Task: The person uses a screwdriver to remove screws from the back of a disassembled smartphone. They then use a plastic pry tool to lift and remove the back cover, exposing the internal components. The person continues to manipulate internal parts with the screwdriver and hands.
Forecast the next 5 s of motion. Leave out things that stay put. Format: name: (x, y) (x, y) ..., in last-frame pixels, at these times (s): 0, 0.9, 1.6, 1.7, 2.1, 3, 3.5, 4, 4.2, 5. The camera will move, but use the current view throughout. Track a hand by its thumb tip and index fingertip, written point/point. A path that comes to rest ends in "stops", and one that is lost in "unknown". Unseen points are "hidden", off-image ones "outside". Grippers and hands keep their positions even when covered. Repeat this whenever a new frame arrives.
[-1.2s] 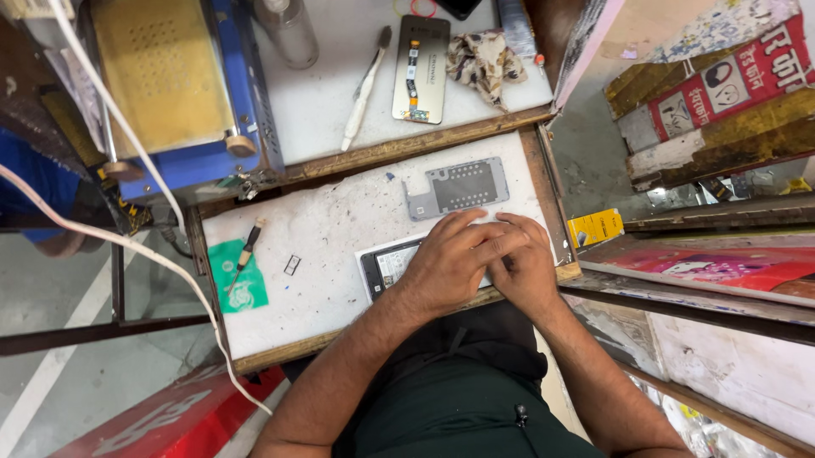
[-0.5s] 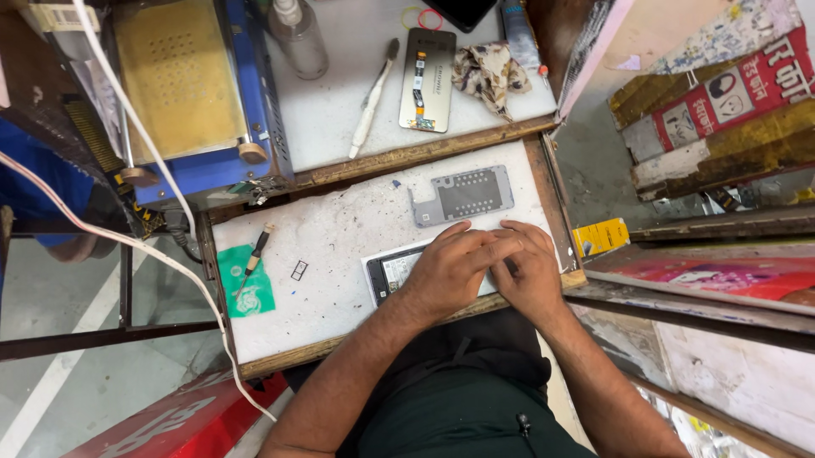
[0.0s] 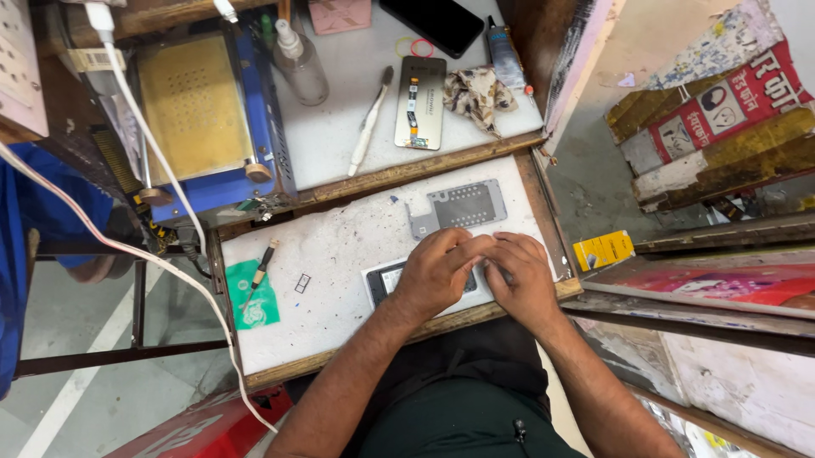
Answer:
red and white glue tube: hidden (458, 322) (526, 77) (513, 84) (508, 87) (496, 94) stops
crumpled stained cloth: (476, 95) (476, 95) (476, 95) (476, 95) (480, 78) (307, 224) (267, 258) (245, 239) (239, 233) (240, 242)
left hand: (478, 261)/(498, 240) (440, 337)/(437, 319) (371, 280)/(371, 270) (371, 279)/(370, 269) (369, 278)/(370, 269) (306, 229)/(316, 204) (263, 270)/(254, 246) (248, 240)/(225, 233) (248, 236)/(231, 235) (290, 275)/(279, 252)
right hand: (489, 266)/(485, 250) (462, 328)/(455, 314) (537, 97)/(541, 93) (520, 95)/(526, 79) (493, 82)/(493, 70) (484, 245)/(480, 204) (521, 265)/(524, 235) (518, 266)/(517, 237) (514, 266)/(512, 240) (514, 266)/(507, 251)

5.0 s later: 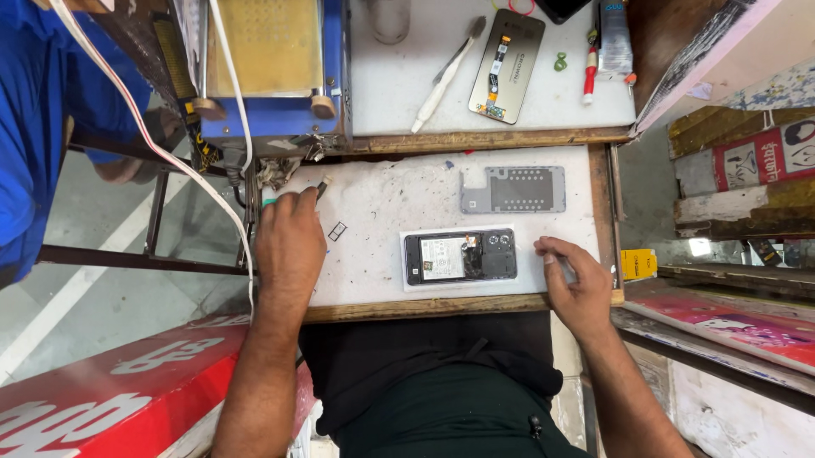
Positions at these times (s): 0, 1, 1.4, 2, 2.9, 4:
grey perforated phone back plate: (514, 190) (514, 190) (520, 188) (516, 160) (499, 154) (459, 111)
left hand: (318, 218)/(312, 192) (458, 286)/(464, 230) (495, 207)/(496, 165) (491, 188)/(487, 178) (476, 179)/(481, 173) (455, 139)/(459, 135)
right hand: (548, 258)/(545, 241) (493, 288)/(513, 243) (548, 219)/(566, 178) (559, 195)/(579, 161) (496, 186)/(489, 193) (469, 172)/(465, 169)

